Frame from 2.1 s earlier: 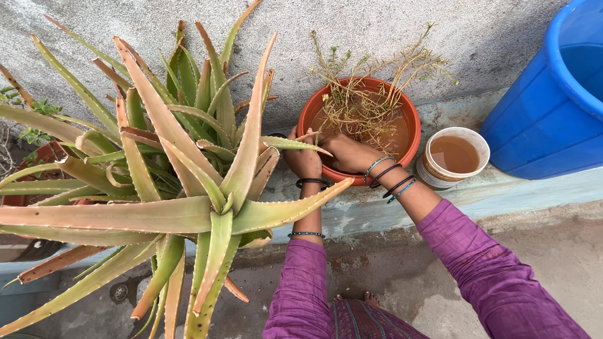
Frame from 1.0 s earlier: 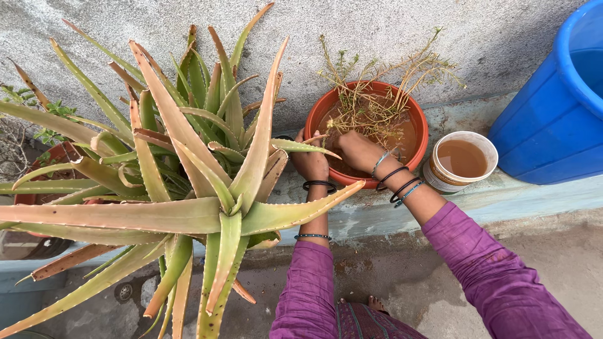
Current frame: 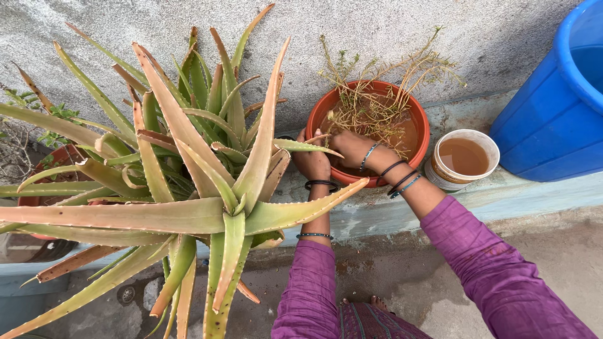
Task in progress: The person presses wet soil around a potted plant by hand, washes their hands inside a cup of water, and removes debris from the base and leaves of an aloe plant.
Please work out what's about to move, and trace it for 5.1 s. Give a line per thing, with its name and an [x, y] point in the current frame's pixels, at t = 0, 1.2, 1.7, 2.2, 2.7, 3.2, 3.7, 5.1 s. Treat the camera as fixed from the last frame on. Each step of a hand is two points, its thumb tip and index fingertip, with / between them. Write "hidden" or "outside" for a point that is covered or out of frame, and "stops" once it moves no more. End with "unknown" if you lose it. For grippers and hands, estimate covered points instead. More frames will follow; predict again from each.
right hand: [339, 158]/[334, 155] [327, 151]/[337, 148] [331, 142]/[334, 136] [334, 138]/[338, 128] [332, 145]/[336, 137] [331, 143]/[335, 128] [331, 140]/[337, 130] [328, 149]/[336, 139]

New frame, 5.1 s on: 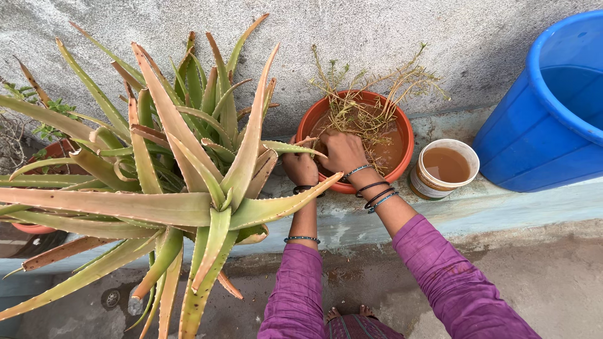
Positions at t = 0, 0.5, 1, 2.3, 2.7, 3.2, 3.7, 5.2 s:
right hand: [318, 154]/[325, 144] [318, 151]/[324, 141] [319, 144]/[322, 134] [453, 86]/[446, 90] [392, 116]/[376, 121] [385, 156]/[380, 151] [345, 163]/[339, 151] [350, 167]/[345, 151]

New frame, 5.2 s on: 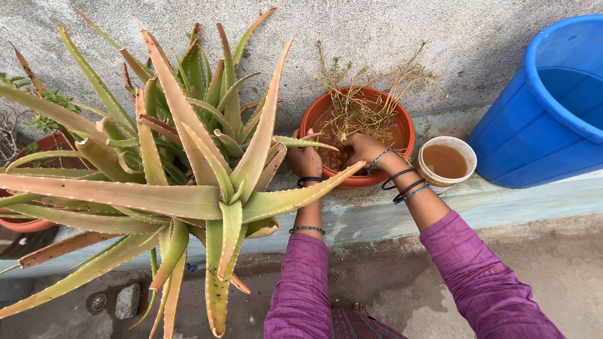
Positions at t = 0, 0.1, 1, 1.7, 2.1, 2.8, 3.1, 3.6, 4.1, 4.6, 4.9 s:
right hand: [352, 165]/[346, 149] [350, 167]/[352, 155] [335, 149]/[320, 142] [326, 150]/[322, 145] [329, 150]/[327, 149] [325, 142]/[324, 140] [324, 143]/[323, 141] [321, 145]/[318, 142] [332, 148]/[326, 141] [335, 148]/[325, 142] [329, 157]/[322, 148]

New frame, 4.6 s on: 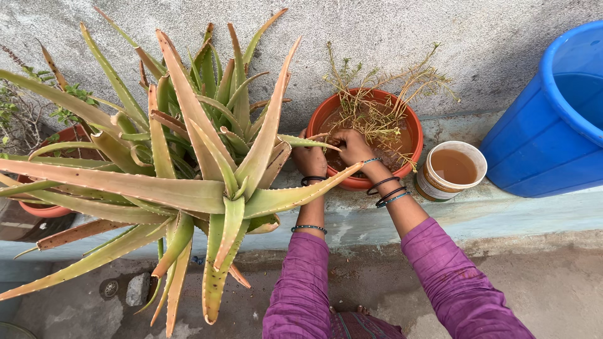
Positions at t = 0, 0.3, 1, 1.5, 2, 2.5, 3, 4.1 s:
right hand: [342, 149]/[332, 142] [334, 157]/[328, 148] [335, 153]/[335, 146] [344, 164]/[348, 156] [360, 163]/[356, 158] [380, 163]/[377, 154] [370, 152]/[364, 151] [362, 159]/[362, 157]

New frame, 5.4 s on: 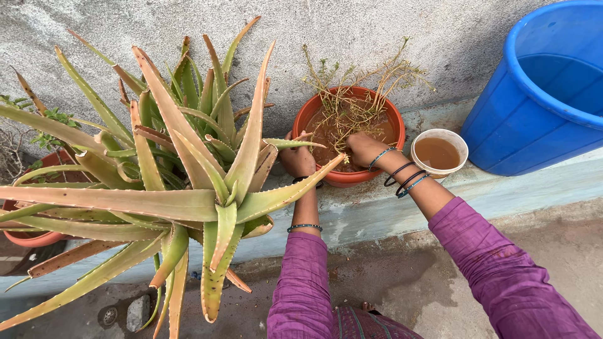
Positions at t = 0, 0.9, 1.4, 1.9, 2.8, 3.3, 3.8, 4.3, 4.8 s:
terracotta-colored pot with a thin-stemmed plant: [349, 136] [349, 133] [349, 134] [350, 134] [353, 136] [366, 138] [353, 140] stops
left hand: [303, 132]/[296, 130] [303, 131]/[298, 128] [303, 131]/[297, 129] [303, 131]/[298, 130] [325, 169]/[295, 147] [320, 146]/[308, 122] [327, 168]/[294, 154] [321, 169]/[292, 153] [308, 139]/[302, 133]
right hand: [356, 157]/[353, 152] [335, 165]/[329, 162] [331, 161]/[329, 154] [343, 161]/[346, 154] [348, 161]/[355, 157] [349, 157]/[348, 150] [358, 162]/[355, 156] [357, 160]/[356, 155] [343, 164]/[333, 160]

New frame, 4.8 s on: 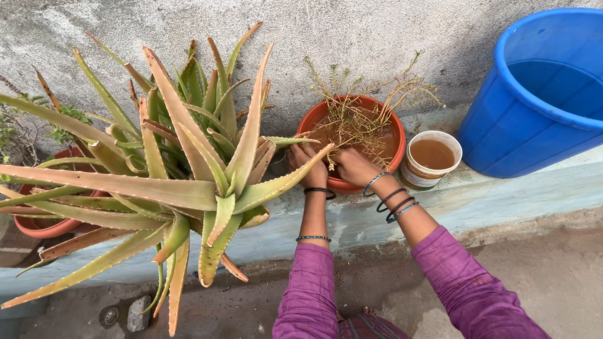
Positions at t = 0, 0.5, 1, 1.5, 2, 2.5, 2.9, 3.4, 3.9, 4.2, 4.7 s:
left hand: [306, 141]/[301, 135] [303, 141]/[297, 134] [299, 143]/[298, 136] [298, 146]/[295, 136] stops
right hand: [340, 165]/[331, 162] [309, 148]/[314, 147] [310, 138]/[315, 139] [318, 129]/[327, 110] [312, 128]/[326, 112] [310, 136]/[316, 119] [314, 124]/[325, 101] [318, 122]/[336, 112] [325, 113]/[331, 110] [311, 128]/[321, 123] [300, 144]/[301, 142]

